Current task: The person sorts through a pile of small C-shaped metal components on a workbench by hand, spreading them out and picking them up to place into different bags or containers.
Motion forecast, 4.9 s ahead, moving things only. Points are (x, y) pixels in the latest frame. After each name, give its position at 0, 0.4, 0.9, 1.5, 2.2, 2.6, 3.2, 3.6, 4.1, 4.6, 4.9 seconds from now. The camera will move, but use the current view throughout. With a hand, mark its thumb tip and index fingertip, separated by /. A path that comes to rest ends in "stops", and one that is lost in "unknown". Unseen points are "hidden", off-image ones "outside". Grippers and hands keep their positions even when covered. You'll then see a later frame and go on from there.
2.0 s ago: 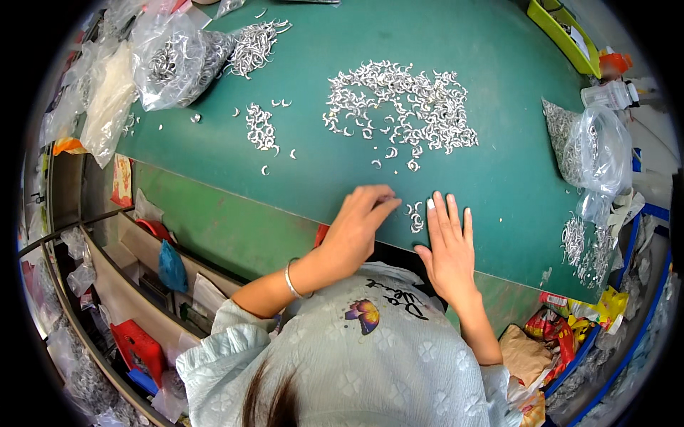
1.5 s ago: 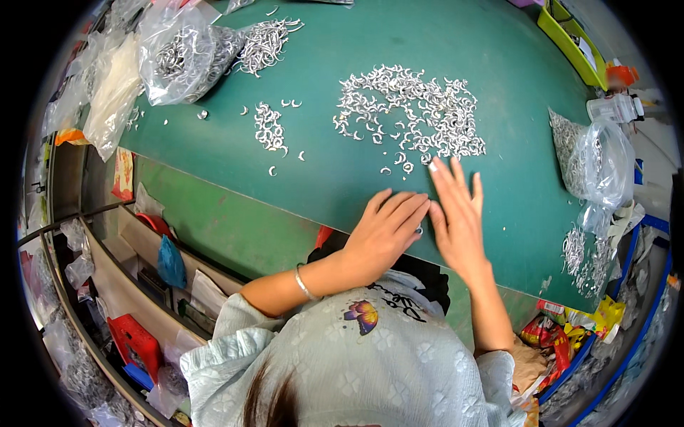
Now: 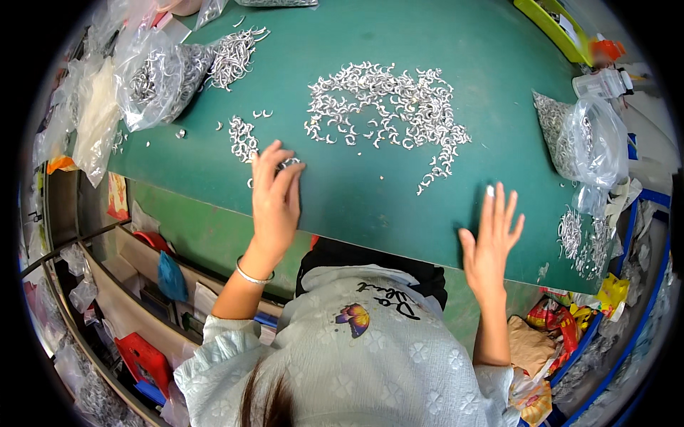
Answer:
left hand: (293, 175)/(299, 166) (333, 177)/(344, 157) (389, 196)/(404, 172) (409, 207)/(442, 181) (388, 212)/(401, 194) (391, 212)/(402, 185) (398, 215)/(408, 195) (393, 222)/(399, 207) (389, 225)/(399, 208) (331, 192)/(341, 176) (351, 203)/(361, 185)
right hand: (457, 229)/(484, 190) (428, 223)/(433, 179) (409, 241)/(419, 193) (457, 195)/(473, 153) (423, 249)/(427, 204) (422, 265)/(432, 217) (428, 244)/(440, 198) (407, 270)/(422, 220) (427, 222)/(439, 182) (429, 244)/(449, 198) (436, 252)/(455, 204)

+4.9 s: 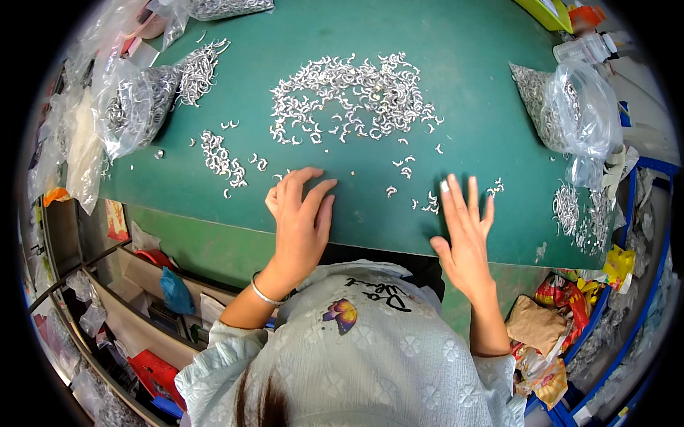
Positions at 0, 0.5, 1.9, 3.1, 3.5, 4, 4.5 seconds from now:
left hand: (327, 201)/(333, 183) (371, 213)/(384, 195) (399, 236)/(409, 211) (404, 250)/(417, 228) (365, 236)/(375, 226) (315, 197)/(322, 186) (383, 193)/(395, 165)
right hand: (422, 242)/(436, 190) (424, 248)/(436, 202) (427, 255)/(433, 222) (418, 242)/(422, 233) (404, 228)/(404, 211) (383, 234)/(383, 195) (409, 222)/(420, 174)

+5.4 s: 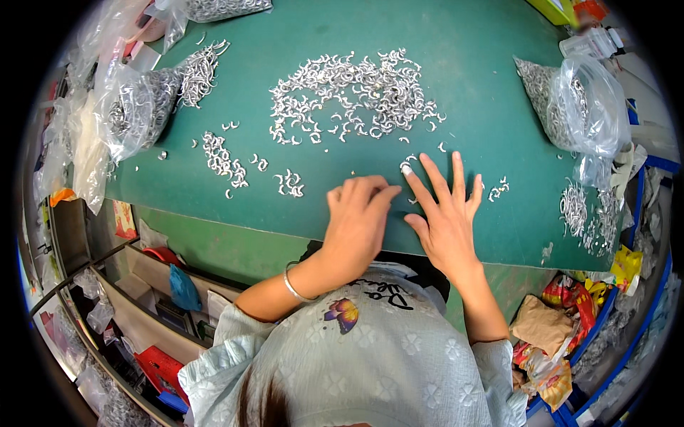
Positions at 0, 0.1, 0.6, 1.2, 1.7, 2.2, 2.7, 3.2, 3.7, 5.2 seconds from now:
left hand: (381, 210)/(399, 188) (373, 201)/(388, 180) (392, 197)/(398, 174) (367, 198)/(369, 188) (300, 191)/(301, 173) (341, 190)/(349, 159) (333, 190)/(339, 162) (348, 193)/(358, 159) (384, 218)/(407, 190) (405, 228)/(407, 190)
right hand: (408, 221)/(412, 178) (417, 220)/(422, 181) (436, 211)/(446, 180) (420, 225)/(431, 182) (397, 212)/(420, 165) (379, 206)/(401, 146) (446, 202)/(478, 153) (396, 234)/(401, 179) (419, 223)/(434, 178) (414, 230)/(419, 183)

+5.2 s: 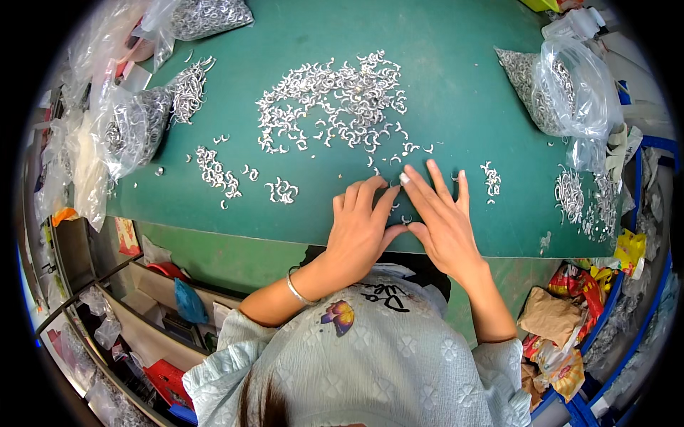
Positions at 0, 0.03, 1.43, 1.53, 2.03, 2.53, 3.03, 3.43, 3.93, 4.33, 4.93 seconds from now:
left hand: (397, 228)/(396, 189) (397, 227)/(396, 190) (325, 204)/(328, 183) (339, 205)/(345, 184) (372, 207)/(383, 184) (385, 232)/(390, 215) (332, 209)/(333, 198) (329, 205)/(335, 182) (362, 194)/(369, 161) (379, 191)/(383, 151) (357, 200)/(363, 159)
right hand: (407, 229)/(408, 182) (405, 229)/(404, 182) (402, 245)/(424, 187) (396, 251)/(409, 190) (399, 250)/(410, 190) (420, 218)/(429, 169) (382, 242)/(383, 186) (362, 232)/(367, 174) (406, 213)/(422, 159) (395, 208)/(400, 158) (413, 217)/(417, 167)

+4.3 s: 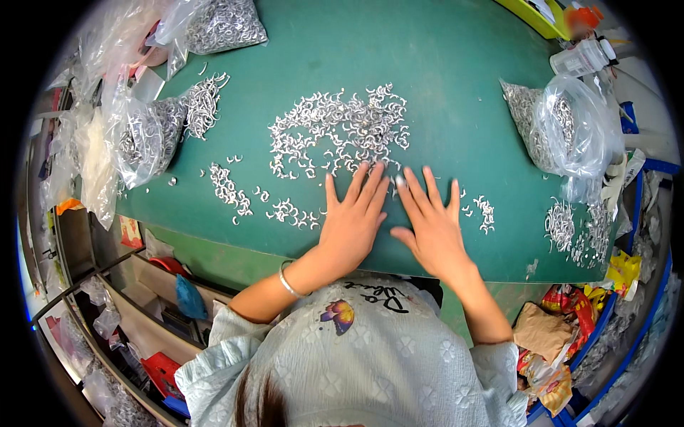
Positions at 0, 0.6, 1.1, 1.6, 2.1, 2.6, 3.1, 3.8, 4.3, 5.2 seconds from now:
left hand: (379, 215)/(385, 179) (358, 222)/(366, 186) (370, 233)/(384, 199) (353, 242)/(373, 217) (354, 232)/(366, 213) (380, 258)/(395, 242) (367, 252)/(381, 234) (364, 266)/(384, 251) (359, 254)/(371, 240) (359, 236)/(362, 223)
right hand: (393, 231)/(401, 186) (409, 240)/(416, 195) (423, 239)/(445, 191) (387, 284)/(401, 230) (396, 263)/(403, 215) (400, 252)/(400, 209) (409, 257)/(407, 215) (410, 248)/(403, 206) (430, 245)/(434, 200) (378, 292)/(380, 241)

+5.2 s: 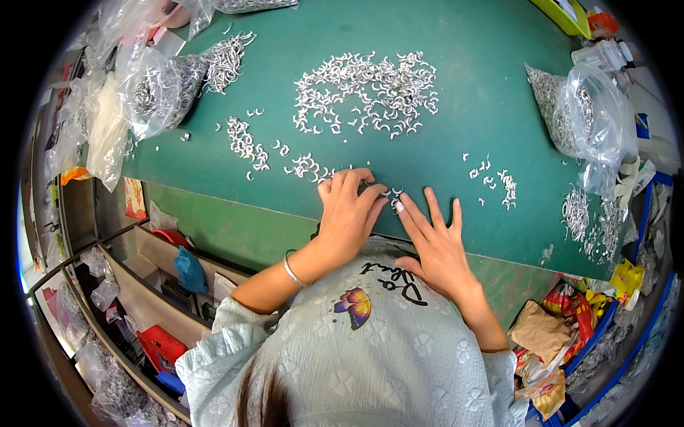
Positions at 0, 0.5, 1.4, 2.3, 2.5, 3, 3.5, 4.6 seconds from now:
large pile of C-shaped metal components: (367, 92) (367, 92) (367, 92) (362, 94) (368, 91) (374, 100) (385, 108) (387, 89)
small pile of C-shaped metal components: (246, 143) (246, 143) (246, 143) (231, 150) (240, 139) stops
left hand: (379, 202)/(383, 187) (381, 223)/(388, 211) (350, 186)/(355, 173) (277, 124)/(264, 105) (340, 107)/(320, 73) (368, 154)/(384, 117) (370, 175)/(380, 131) (364, 186)/(384, 161)
right hand: (393, 264)/(400, 209) (395, 233)/(399, 187) (458, 216)/(477, 174) (382, 155)/(391, 105) (378, 109)/(403, 68) (398, 176)/(389, 139) (400, 211)/(398, 171) (409, 202)/(416, 165)

